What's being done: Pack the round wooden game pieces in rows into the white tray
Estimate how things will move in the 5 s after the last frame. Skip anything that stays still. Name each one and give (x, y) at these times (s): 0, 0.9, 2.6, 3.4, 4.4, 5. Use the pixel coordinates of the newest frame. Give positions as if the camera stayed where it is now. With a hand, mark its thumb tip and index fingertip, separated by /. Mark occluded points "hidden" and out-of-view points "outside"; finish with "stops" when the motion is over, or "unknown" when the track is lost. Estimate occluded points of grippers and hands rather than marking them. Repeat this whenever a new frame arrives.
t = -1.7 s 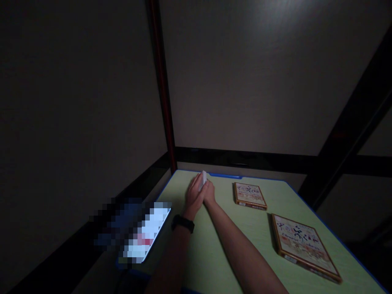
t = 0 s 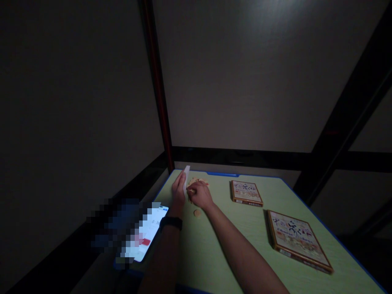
small white tray: (186, 178) (177, 174) (221, 176) (230, 179) (229, 179) (240, 187)
small printed box lid: (246, 193) (246, 193) (246, 193) (246, 193) (246, 193) (271, 183)
large printed box lid: (298, 239) (298, 239) (298, 239) hidden (259, 211) (260, 222)
left hand: (184, 174)/(185, 170) (173, 171)/(174, 164) (250, 217)/(248, 205) (254, 224)/(255, 209) (266, 235)/(265, 219) (263, 232)/(263, 229)
right hand: (190, 192)/(186, 191) (184, 196)/(184, 187) (230, 173)/(229, 171) unknown

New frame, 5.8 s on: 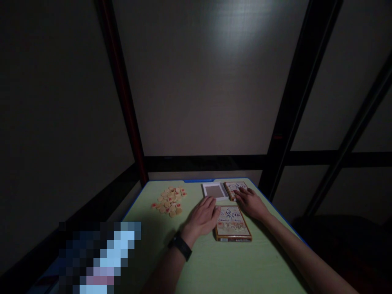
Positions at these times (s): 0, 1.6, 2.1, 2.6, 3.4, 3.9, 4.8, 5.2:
large white tray: hidden (219, 235) (219, 235) (214, 235) (213, 239) (209, 245) (210, 241) (207, 239)
large printed box lid: (232, 223) (244, 212) (269, 229) stops
pile of round wooden game pieces: (170, 201) (170, 201) (167, 199) (171, 197) (172, 197) (173, 195) (165, 191) (165, 191)
left hand: (219, 207)/(217, 200) (205, 195)/(211, 202) (194, 209)/(194, 198) (183, 201)/(181, 192) (176, 197)/(171, 190) (173, 195)/(170, 189) (201, 248)/(203, 223) (190, 250)/(191, 228)
right hand: (236, 196)/(234, 191) (252, 238)/(236, 194) (252, 256)/(235, 212) (216, 271)/(203, 221) (213, 271)/(203, 227) (213, 274)/(200, 228) (209, 268)/(201, 221) (209, 271)/(193, 220)

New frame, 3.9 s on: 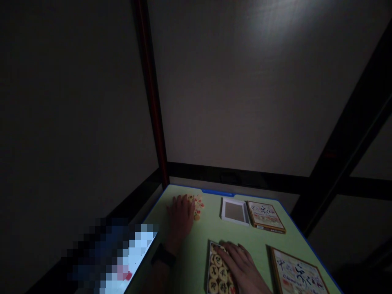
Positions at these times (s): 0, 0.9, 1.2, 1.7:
large white tray: (222, 271) (222, 270) (219, 266) (192, 224)
pile of round wooden game pieces: (189, 206) (181, 206) stops
left hand: (190, 205)/(187, 197) (212, 275)/(217, 246) (200, 272)/(204, 247) (179, 217)/(190, 212)
right hand: outside/(214, 248) outside/(214, 243) outside/(207, 240) (189, 251)/(183, 204)

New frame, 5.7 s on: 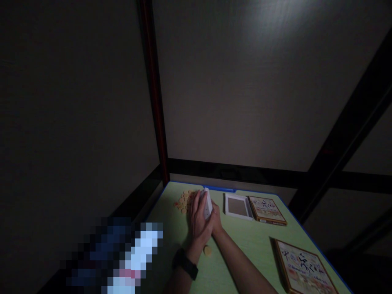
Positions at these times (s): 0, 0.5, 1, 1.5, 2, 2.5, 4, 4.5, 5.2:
large white tray: (208, 203) (199, 201) (180, 194) (168, 200) (169, 203) (189, 209) (242, 198) (238, 202) (238, 202)
left hand: (212, 209)/(206, 192) (203, 205)/(196, 191) (180, 198)/(175, 187) (153, 201)/(153, 189) (154, 202)/(155, 188) (172, 204)/(173, 190) (230, 220)/(229, 210) (231, 218)/(230, 211) (232, 222)/(233, 217)
right hand: (202, 206)/(197, 203) (203, 203)/(197, 200) (199, 256)/(191, 233) (174, 232)/(170, 221) (174, 221)/(168, 207) (205, 234)/(204, 214) (254, 204)/(252, 195) (250, 204)/(246, 197) (281, 275)/(284, 252)

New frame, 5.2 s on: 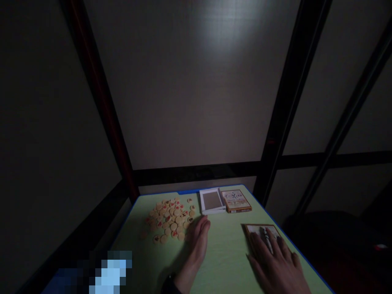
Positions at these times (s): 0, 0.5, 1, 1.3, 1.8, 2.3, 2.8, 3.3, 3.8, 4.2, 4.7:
large printed box lid: (265, 243) (264, 222) (256, 210) (240, 200) stops
left hand: (207, 223)/(208, 217) (208, 224)/(209, 220) (209, 225)/(212, 221) (209, 226)/(213, 223) (200, 234)/(202, 231) (166, 243)/(167, 234) (169, 240)/(172, 232) (172, 236)/(177, 231) (171, 233)/(176, 235) (175, 237)/(178, 241) (174, 236)/(177, 240)
right hand: (253, 257)/(253, 235) (255, 233)/(256, 216) (250, 215)/(252, 202) (230, 203)/(234, 194) (226, 206)/(224, 203) (184, 236)/(182, 235) (181, 235)/(180, 232) (183, 232)/(182, 235) (189, 231)/(187, 235) (188, 230)/(187, 231) (195, 225)/(190, 233)

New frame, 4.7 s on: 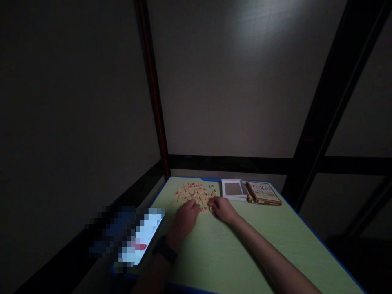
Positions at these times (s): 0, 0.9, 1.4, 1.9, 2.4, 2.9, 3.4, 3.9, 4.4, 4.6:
left hand: (196, 208)/(198, 213) (188, 207)/(191, 207) (186, 205)/(191, 208) (183, 205)/(186, 207) (187, 205)/(189, 206) (186, 207)/(189, 205) (183, 208)/(186, 202) (191, 213)/(189, 207) (194, 215)/(193, 206) (193, 216)/(192, 206)
right hand: (215, 205)/(211, 210) (200, 212)/(201, 210) (202, 209)/(200, 207) (196, 200)/(196, 200) (196, 201)/(194, 200) (199, 201)/(195, 203) (188, 206)/(186, 204) (203, 211)/(198, 211) (209, 217)/(203, 218) (208, 217)/(201, 218)

